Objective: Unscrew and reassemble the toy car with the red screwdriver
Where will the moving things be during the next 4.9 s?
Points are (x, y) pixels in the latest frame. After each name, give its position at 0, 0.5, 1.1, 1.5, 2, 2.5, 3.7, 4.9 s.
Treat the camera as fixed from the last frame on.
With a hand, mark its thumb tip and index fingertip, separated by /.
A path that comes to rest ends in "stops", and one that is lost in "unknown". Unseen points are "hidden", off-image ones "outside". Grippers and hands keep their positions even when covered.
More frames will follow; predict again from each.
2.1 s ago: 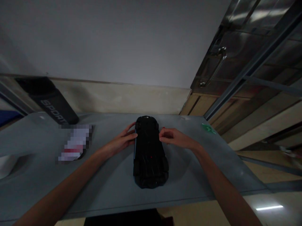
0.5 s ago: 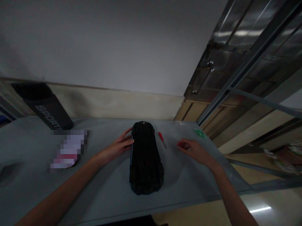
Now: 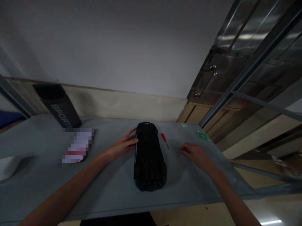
right hand: (180, 150)/(181, 153) (168, 146)/(170, 150) (137, 144)/(139, 147) (137, 145)/(138, 147) (137, 145)/(139, 146) (138, 144)/(139, 145) (137, 142)/(139, 145) (163, 138)/(160, 134)

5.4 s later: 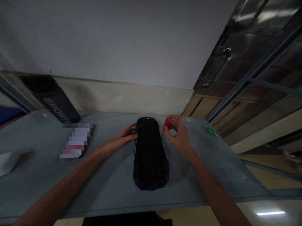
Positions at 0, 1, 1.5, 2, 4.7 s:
right hand: (164, 128)/(166, 120) (163, 130)/(165, 124) (163, 130)/(161, 124) (163, 130)/(160, 128) (166, 129)/(161, 126)

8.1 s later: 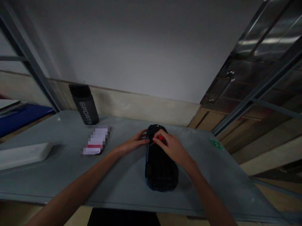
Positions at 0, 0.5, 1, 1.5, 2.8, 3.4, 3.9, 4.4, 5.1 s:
small red-handled screwdriver: (159, 139) (156, 135) (151, 136) stops
left hand: (150, 141)/(150, 129) (150, 141)/(151, 131) (150, 141)/(151, 134) (150, 141)/(151, 134) (148, 141)/(150, 132) (149, 141)/(151, 135) stops
right hand: (154, 139)/(155, 141) (151, 136)/(150, 136) (149, 137)/(147, 137) (149, 135)/(147, 137) (149, 134)/(148, 134) (148, 137)/(146, 136) stops

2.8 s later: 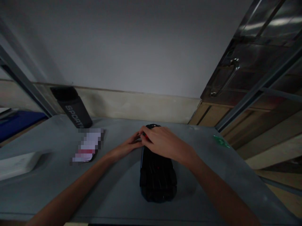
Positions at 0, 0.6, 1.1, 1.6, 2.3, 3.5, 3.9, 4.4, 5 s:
small red-handled screwdriver: (145, 137) (145, 139) (146, 141) (145, 139) (146, 140) (146, 140) (145, 140) (175, 134) (175, 147)
right hand: (142, 137)/(142, 137) (141, 141)/(139, 139) (142, 140)/(140, 139) (141, 139)/(138, 139) (141, 140)/(138, 138) (142, 141)/(138, 139) (141, 140)/(138, 138) (170, 132)/(166, 133) (173, 144)/(171, 142)

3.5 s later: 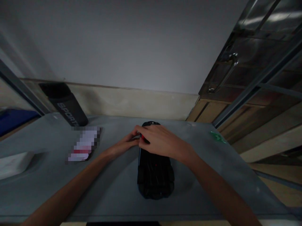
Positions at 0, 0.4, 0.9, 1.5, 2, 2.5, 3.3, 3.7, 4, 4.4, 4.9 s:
small red-handled screwdriver: (143, 137) (142, 137) (173, 131) (173, 143) stops
left hand: (141, 141)/(144, 134) (142, 141)/(145, 133) (142, 140)/(143, 128) (141, 140)/(142, 127) (137, 136)/(137, 135) (139, 139)/(139, 139) stops
right hand: (139, 138)/(135, 137) (138, 137)/(135, 135) (168, 129)/(164, 129) (171, 140)/(169, 139) (170, 138)/(168, 137) (170, 133)/(168, 134) stops

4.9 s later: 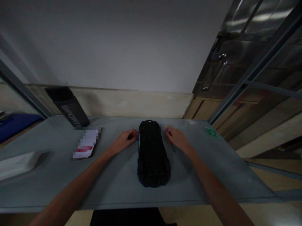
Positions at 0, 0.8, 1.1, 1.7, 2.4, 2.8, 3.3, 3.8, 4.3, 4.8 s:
small red-handled screwdriver: (170, 141) (170, 141) (170, 141) (170, 141) (170, 141) (169, 141) (167, 133) (167, 128) stops
left hand: (138, 137)/(138, 138) (137, 137)/(138, 138) (137, 137)/(138, 138) (137, 137)/(138, 139) (137, 132)/(138, 130) (143, 138)/(147, 136) stops
right hand: (167, 132)/(165, 132) (167, 132)/(165, 132) (167, 132)/(165, 132) (166, 132)/(165, 132) (166, 138)/(165, 136) (167, 138)/(165, 137) (165, 131)/(163, 129) (167, 127)/(166, 123) (165, 129)/(164, 125) (163, 130)/(162, 126)

